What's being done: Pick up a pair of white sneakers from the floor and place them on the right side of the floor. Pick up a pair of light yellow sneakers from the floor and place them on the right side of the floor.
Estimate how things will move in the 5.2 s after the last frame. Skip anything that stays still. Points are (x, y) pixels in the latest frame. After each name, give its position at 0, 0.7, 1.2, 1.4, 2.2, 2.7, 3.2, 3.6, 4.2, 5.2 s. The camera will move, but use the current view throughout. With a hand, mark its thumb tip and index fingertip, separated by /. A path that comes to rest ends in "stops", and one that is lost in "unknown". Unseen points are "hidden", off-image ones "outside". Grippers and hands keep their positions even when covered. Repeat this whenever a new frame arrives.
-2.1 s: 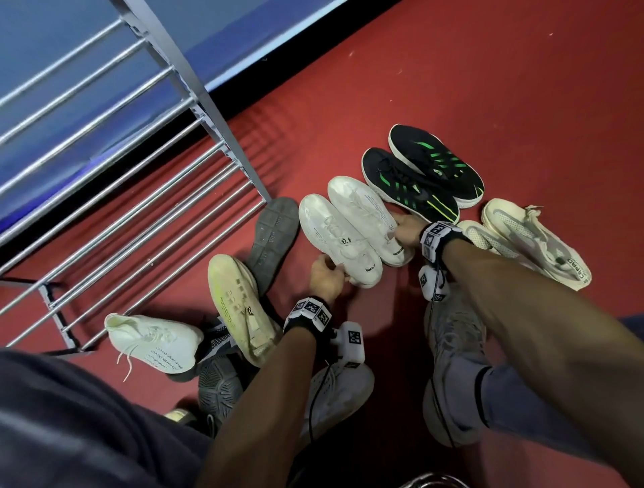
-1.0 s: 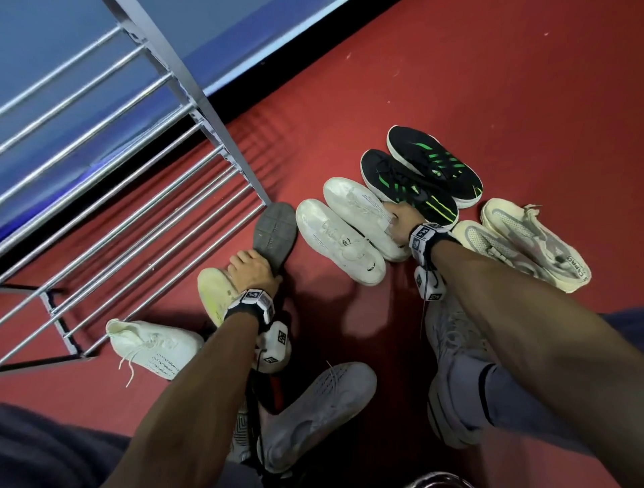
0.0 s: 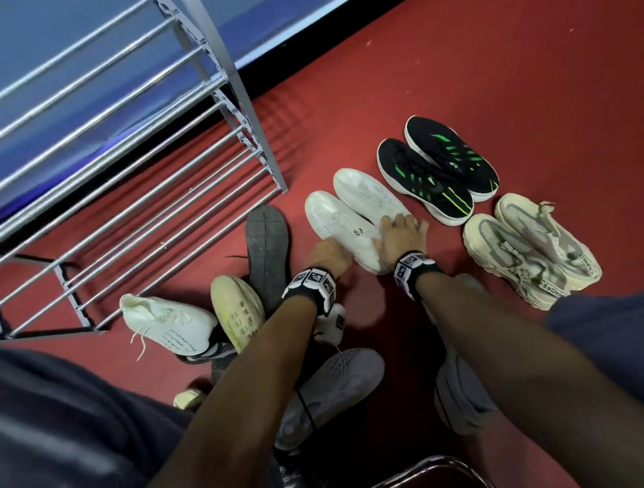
white sneaker: (370, 199) (383, 200) (385, 205) stops
light yellow sneaker with round logo: (238, 310) (238, 310) (244, 349) (237, 364) (240, 355) (244, 346) (243, 350) (241, 349) (294, 314) (251, 322)
light yellow sneaker: (188, 399) (188, 399) (188, 399) (188, 399) (200, 421) (207, 435) (217, 452) (198, 366) (248, 290) (261, 355)
left hand: (345, 250)/(338, 252) (308, 272)/(289, 251) (238, 404)/(242, 399) (238, 403)/(234, 413) (200, 397)/(211, 379) (191, 405)/(191, 411) (208, 422)/(205, 401) (178, 360)/(157, 367) (255, 325)/(230, 315) (226, 300)/(240, 319)
right hand: (375, 240)/(389, 228) (360, 239)/(368, 210) (252, 359)/(274, 335) (264, 381)/(270, 359) (257, 357)/(262, 338) (262, 357)/(269, 334) (254, 349)/(259, 334) (251, 346)/(256, 340) (304, 316)/(305, 309) (258, 313)/(259, 308)

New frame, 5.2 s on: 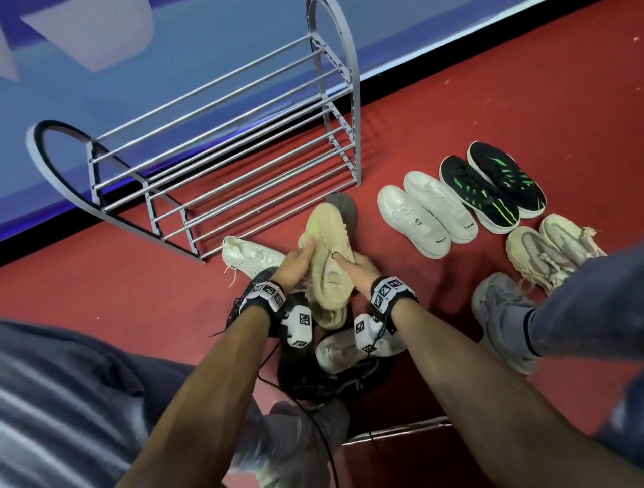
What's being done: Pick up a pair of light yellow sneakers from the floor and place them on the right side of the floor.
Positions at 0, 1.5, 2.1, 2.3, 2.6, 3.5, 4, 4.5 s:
light yellow sneaker with round logo: (330, 256) (385, 273) (381, 274) (376, 275) (376, 275) (349, 269) (349, 271) (361, 267)
light yellow sneaker: (322, 297) (418, 262) (410, 267) (407, 267) (397, 266) (386, 248) (378, 265) (383, 250)
black sneaker with grey sole and orange marks: (343, 209) (343, 209) (343, 209) (345, 217) (338, 224) (300, 249) stops
left hand: (314, 238)/(316, 260) (372, 269)/(367, 279) (370, 271)/(362, 280) (358, 254)/(344, 236) (348, 263)/(316, 248) (357, 276)/(346, 278) (343, 271)/(325, 276) (358, 271)/(355, 275)
right hand: (333, 256)/(331, 256) (438, 278)/(428, 273) (425, 279)/(427, 267) (421, 280)/(422, 268) (410, 279)/(409, 266) (406, 259)/(404, 246) (398, 278)/(395, 259) (405, 263)/(395, 248)

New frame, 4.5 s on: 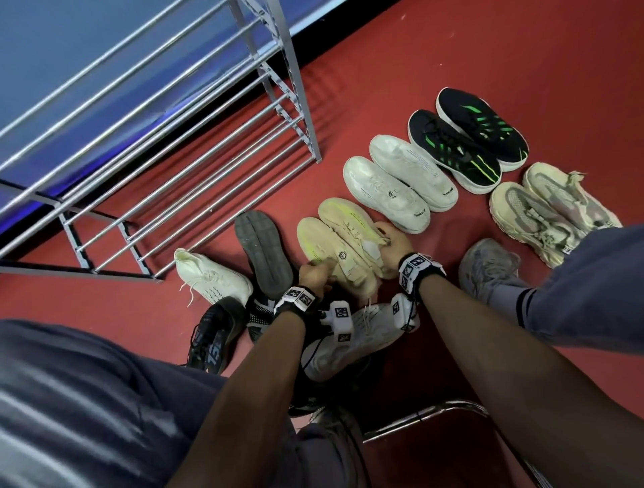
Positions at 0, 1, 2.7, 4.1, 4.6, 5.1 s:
light yellow sneaker with round logo: (336, 259) (330, 180) (464, 280) (461, 270) (460, 268) (465, 271)
light yellow sneaker: (357, 235) (374, 153) (495, 256) (488, 238) (494, 243) (498, 247)
left hand: (333, 263)/(332, 267) (335, 207)/(333, 204) (462, 300)/(457, 305) (456, 289)/(459, 294) (444, 260)/(422, 259) (460, 271)/(431, 260)
right hand: (384, 247)/(371, 231) (421, 184)/(399, 147) (511, 266)/(509, 254) (502, 259)/(504, 238) (510, 270)/(528, 255) (529, 268)/(531, 256)

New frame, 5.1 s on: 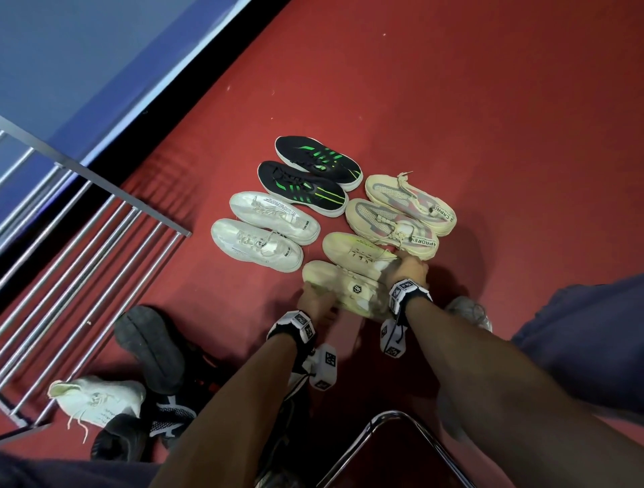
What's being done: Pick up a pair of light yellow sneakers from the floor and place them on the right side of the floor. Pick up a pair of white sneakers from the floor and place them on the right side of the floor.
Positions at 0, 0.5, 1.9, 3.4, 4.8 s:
light yellow sneaker with round logo: (347, 289) (347, 289) (338, 309) stops
white knit lace-up sneaker: hidden hidden (252, 384) (270, 317) (279, 311)
white knit lace-up sneaker: (98, 399) (98, 399) (98, 399) (95, 400) (258, 341)
left hand: (340, 292)/(318, 289) (328, 288)/(316, 281) (245, 406)/(230, 385) (134, 410)/(127, 398) (263, 374)/(222, 378)
right hand: (391, 267)/(391, 256) (394, 262)/(396, 258) (269, 347)/(275, 344) (272, 329)/(286, 321) (285, 327)/(297, 318)

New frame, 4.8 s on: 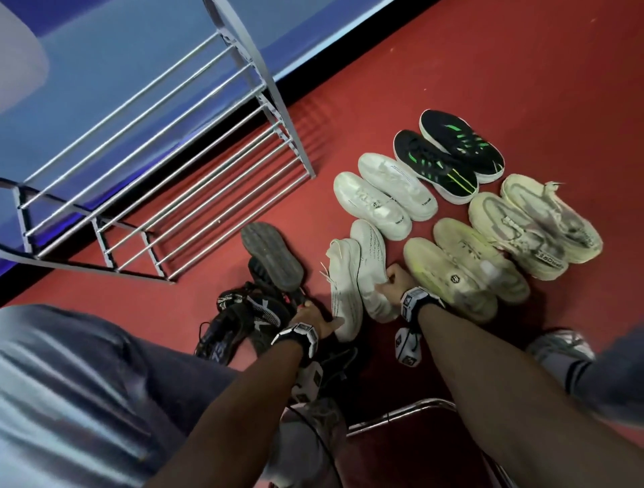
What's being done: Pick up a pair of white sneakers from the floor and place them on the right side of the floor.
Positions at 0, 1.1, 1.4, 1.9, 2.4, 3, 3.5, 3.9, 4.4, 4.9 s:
white knit lace-up sneaker: (373, 269) (382, 259) (426, 239) (371, 286) (363, 288) (347, 298) (339, 300) (321, 275) (319, 261) (307, 235)
white knit lace-up sneaker: (344, 288) (322, 243) (323, 262) (348, 233) (382, 265) (375, 275) (374, 277) (375, 230) (357, 252) (348, 232)
left hand: (342, 315)/(306, 304) (283, 271)/(291, 259) (300, 247)/(305, 238) (347, 223)/(352, 220) (321, 223)/(356, 248) (350, 286)/(345, 293) (354, 297)/(352, 299) (336, 268)/(328, 277) (354, 296)/(351, 295) (362, 278)/(353, 278)
right hand: (374, 285)/(387, 282) (392, 269)/(398, 256) (424, 247)/(430, 237) (369, 280)/(371, 264) (366, 296)/(374, 281) (382, 291)/(395, 272) (391, 294)/(395, 280) (394, 262)/(401, 249) (388, 263)/(388, 268) (377, 251)/(371, 230)

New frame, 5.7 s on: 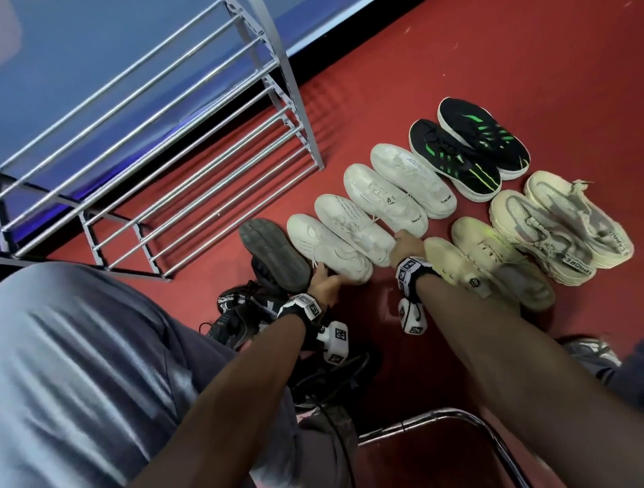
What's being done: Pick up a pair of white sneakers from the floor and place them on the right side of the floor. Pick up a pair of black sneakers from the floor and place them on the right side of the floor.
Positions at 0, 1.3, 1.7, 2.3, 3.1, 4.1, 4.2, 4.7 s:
white knit lace-up sneaker: (329, 249) (315, 252) stops
black sneaker with grey sole and orange marks: (275, 255) (288, 268) (294, 272) (290, 279) (318, 253) (280, 306) (256, 323) (240, 325)
left hand: (353, 284)/(342, 266) (338, 291)/(317, 283) (310, 298)/(297, 297) (305, 307)/(301, 307) (279, 316)/(266, 308) (309, 364)/(309, 362) (309, 360)/(303, 352) (235, 321)/(208, 315)
right hand: (398, 248)/(398, 243) (320, 258)/(325, 257) (324, 277)/(335, 267) (321, 281)/(342, 282) (352, 274)/(351, 265) (351, 284)/(348, 277) (343, 286)/(338, 277) (340, 289)/(335, 279)

